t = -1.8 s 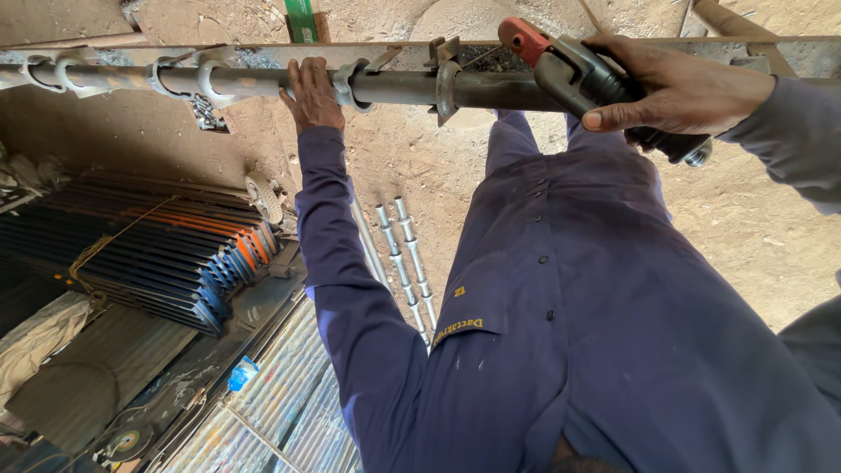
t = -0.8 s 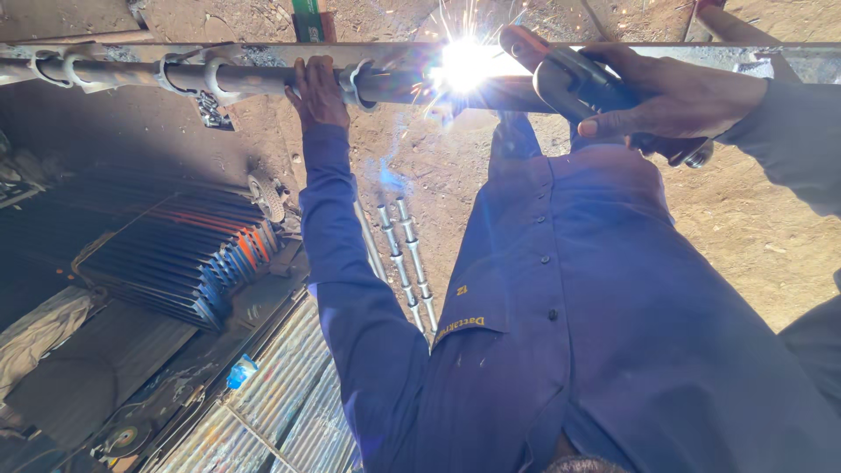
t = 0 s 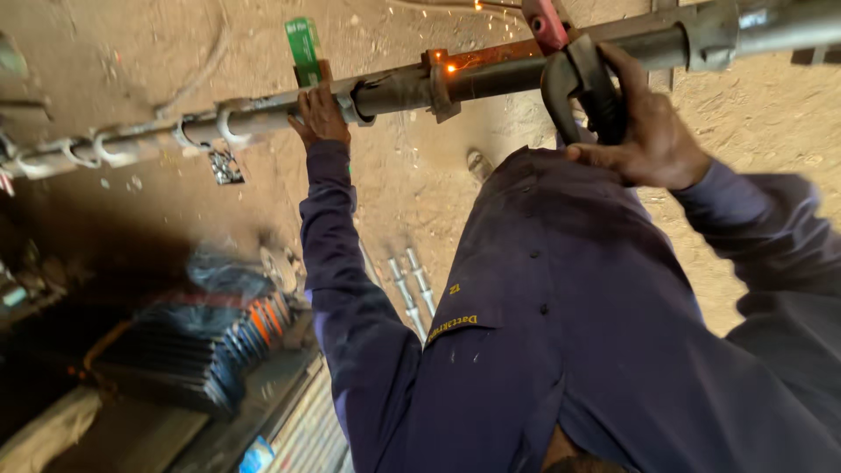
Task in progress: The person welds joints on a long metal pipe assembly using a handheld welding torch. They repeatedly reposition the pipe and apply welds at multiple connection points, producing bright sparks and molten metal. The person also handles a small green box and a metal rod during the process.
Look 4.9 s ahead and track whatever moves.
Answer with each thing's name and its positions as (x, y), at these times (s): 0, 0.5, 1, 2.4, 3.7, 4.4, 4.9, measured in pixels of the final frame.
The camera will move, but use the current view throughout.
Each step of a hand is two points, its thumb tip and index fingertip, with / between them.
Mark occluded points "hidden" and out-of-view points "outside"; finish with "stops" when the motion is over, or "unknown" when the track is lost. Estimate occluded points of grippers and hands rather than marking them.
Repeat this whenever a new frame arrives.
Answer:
black and red welding electrode holder: (576, 76) (505, 161) (491, 158) (500, 158) (480, 227) (440, 189) (443, 194)
long steel pipe with collars: (282, 112) (284, 95) (286, 89) (283, 92) (293, 103) (303, 107) (303, 107)
left hand: (335, 116)/(322, 77) (357, 89)/(339, 56) (355, 68)/(344, 44) (355, 67)/(347, 45) (355, 119)/(330, 81) (265, 160)/(254, 141) (257, 149)/(255, 141)
right hand: (571, 151)/(604, 46) (482, 209)/(535, 149) (464, 200)/(523, 148) (477, 194)/(506, 149) (446, 239)/(503, 232) (410, 220)/(470, 183) (408, 219)/(464, 198)

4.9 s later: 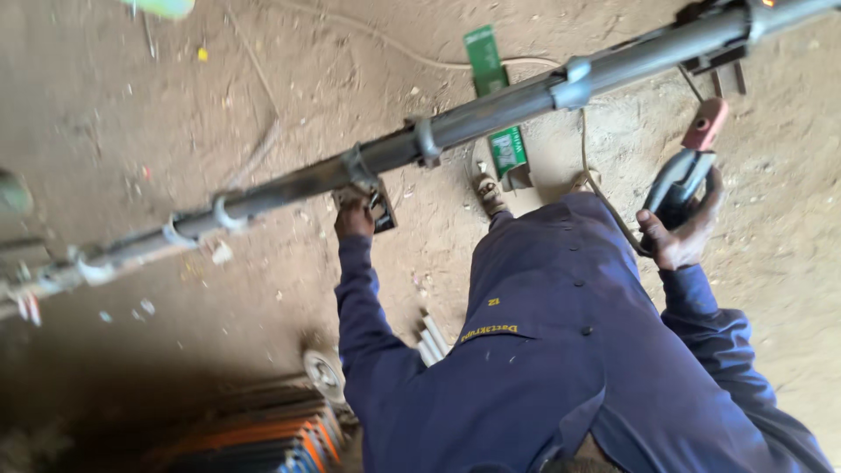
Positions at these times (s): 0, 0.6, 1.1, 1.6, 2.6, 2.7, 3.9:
black and red welding electrode holder: (686, 171) (703, 154) (693, 167) (637, 154) (618, 142) (618, 142) (626, 145)
long steel pipe with collars: (467, 124) (471, 121) (462, 118) (448, 128) (458, 123) stops
left hand: (367, 206)/(366, 197) (579, 98)/(580, 90) (585, 61)/(586, 50) (552, 70)/(549, 53) (512, 94)/(500, 81) stops
right hand: (638, 213)/(709, 171) (653, 200)/(730, 154) (651, 216)/(725, 162) (588, 198)/(675, 158) (562, 180)/(652, 146) (561, 180)/(652, 148) (569, 183)/(661, 152)

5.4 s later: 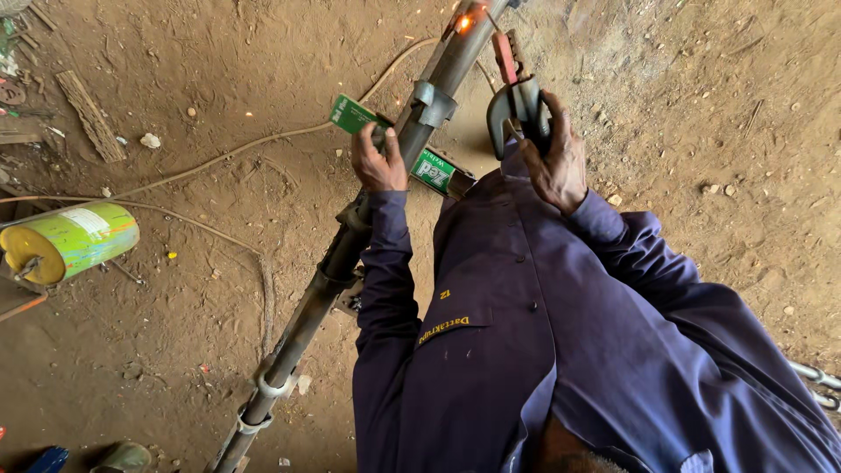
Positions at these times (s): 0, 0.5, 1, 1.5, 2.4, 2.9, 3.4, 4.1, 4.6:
black and red welding electrode holder: (518, 100) (505, 103) (501, 102) (499, 102) (497, 102) (497, 103) (495, 102) stops
right hand: (526, 141)/(549, 92) (519, 144)/(533, 95) (514, 142)/(530, 92) (513, 141)/(528, 91) (511, 142)/(526, 92) (509, 142)/(525, 91) (506, 141)/(520, 91) stops

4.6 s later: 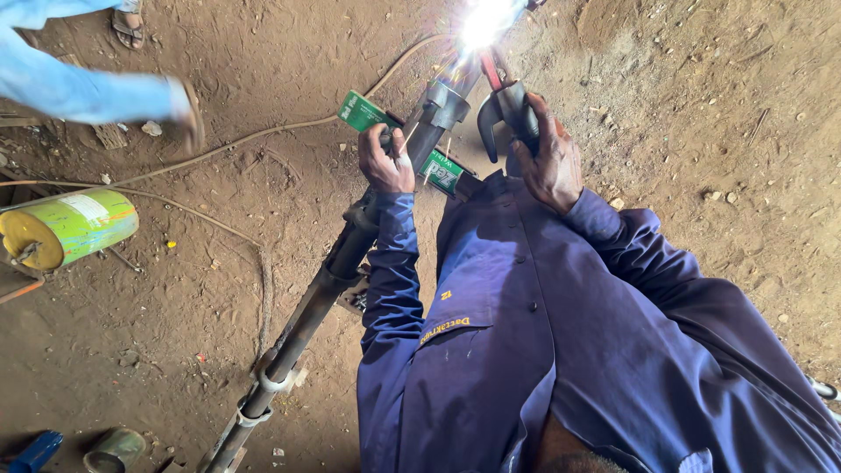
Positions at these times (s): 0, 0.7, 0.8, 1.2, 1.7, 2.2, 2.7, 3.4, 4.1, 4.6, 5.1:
black and red welding electrode holder: (507, 104) (507, 102) (508, 101) (506, 101) (498, 102) (576, 75) (529, 121) (563, 81) (436, 194) (422, 207) (407, 213)
long steel pipe with collars: (384, 184) (384, 184) (384, 184) (384, 184) (384, 184) (384, 184) (358, 205) (369, 171) (349, 174) (344, 172) (337, 174)
left hand: (398, 127)/(384, 125) (398, 127)/(384, 124) (400, 127)/(386, 124) (400, 126)/(386, 124) (393, 126)/(379, 125) (407, 126)/(391, 124) (411, 154)/(375, 125) (398, 156)/(365, 133) (352, 210)/(326, 184) (351, 205)/(316, 173) (331, 202)/(300, 167)
right hand: (518, 144)/(534, 92) (517, 143)/(531, 89) (520, 142)/(534, 88) (518, 142)/(532, 89) (509, 139)/(521, 87) (576, 116)/(605, 69) (534, 158)/(554, 116) (590, 108)/(584, 77) (459, 239)/(456, 188) (436, 248)/(442, 199) (419, 257)/(425, 204)

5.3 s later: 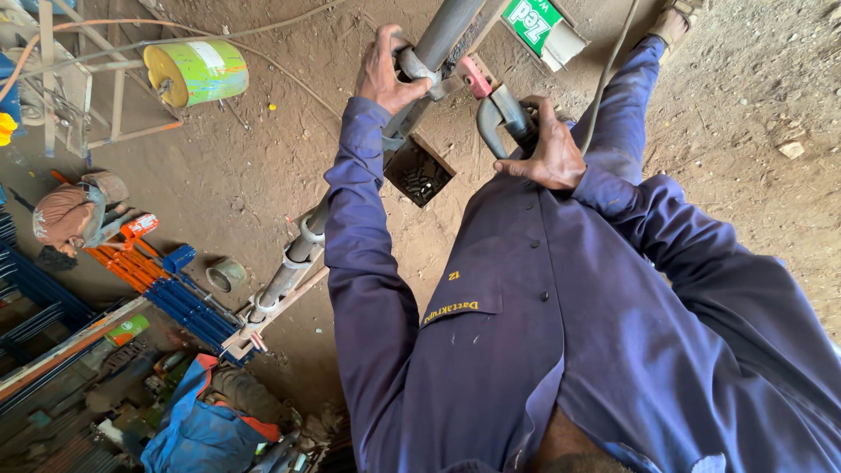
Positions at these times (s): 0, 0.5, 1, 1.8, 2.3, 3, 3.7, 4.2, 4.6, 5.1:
black and red welding electrode holder: (498, 108) (490, 109) (485, 108) (481, 109) (529, 67) (552, 59) outside outside (418, 15) (425, 22)
long steel pipe with collars: (435, 46) (433, 44) (428, 41) (423, 44) (434, 25) (432, 28) (400, 97) (409, 123) (410, 138) (412, 140)
left hand: (425, 81)/(396, 27) (426, 79)/(396, 22) (427, 77)/(393, 20) (423, 89)/(405, 43) (430, 65)/(412, 18) (425, 77)/(401, 35) (397, 145)/(350, 122) (387, 162)/(360, 155) (383, 169)/(362, 163) (384, 181)/(362, 166)
right hand: (500, 167)/(525, 100) (492, 169)/(516, 101) (485, 164)/(507, 98) (482, 165)/(507, 102) (520, 136)/(556, 67) (541, 132)/(584, 56) (469, 5)/outside outside (427, 20)/outside (433, 30)/(435, 8)

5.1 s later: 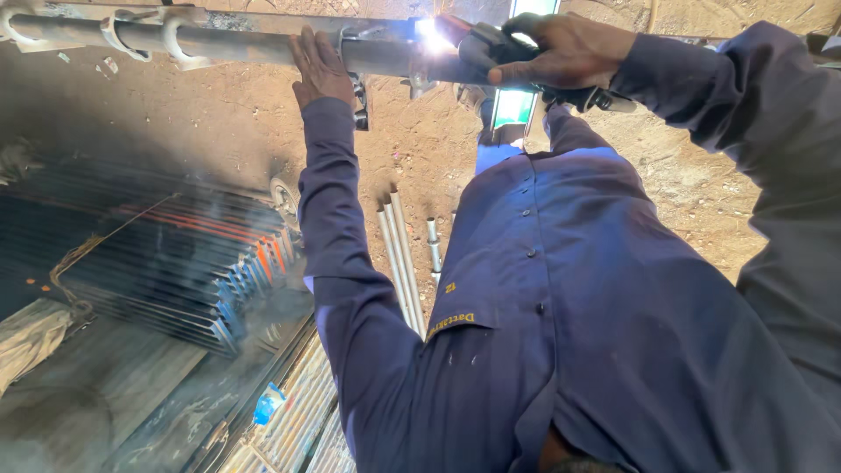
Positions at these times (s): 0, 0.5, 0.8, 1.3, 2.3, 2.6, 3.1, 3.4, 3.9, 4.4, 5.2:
black and red welding electrode holder: (497, 50) (496, 51) (497, 50) (502, 45) (472, 97) (475, 91) (472, 95) (472, 88) (484, 116) (455, 131) (649, 194)
long steel pipe with collars: (384, 56) (382, 55) (383, 53) (387, 36) outside outside (425, 1) outside stops
left hand: (328, 69)/(316, 31) (335, 64)/(320, 34) (339, 67)/(319, 31) (342, 52)/(322, 11) (376, 5)/outside outside outside (437, 45)/outside (458, 149)/(490, 94) (449, 193)/(452, 150) (500, 108)/(494, 107)
right hand: (497, 83)/(511, 36) (496, 81)/(503, 33) (504, 75)/(511, 40) (505, 95)/(524, 20) (441, 145)/(502, 97) (442, 136)/(504, 86) (442, 141)/(500, 86) (441, 133)/(501, 76) (448, 129)/(475, 127) (444, 142)/(437, 108) (613, 219)/(649, 197)

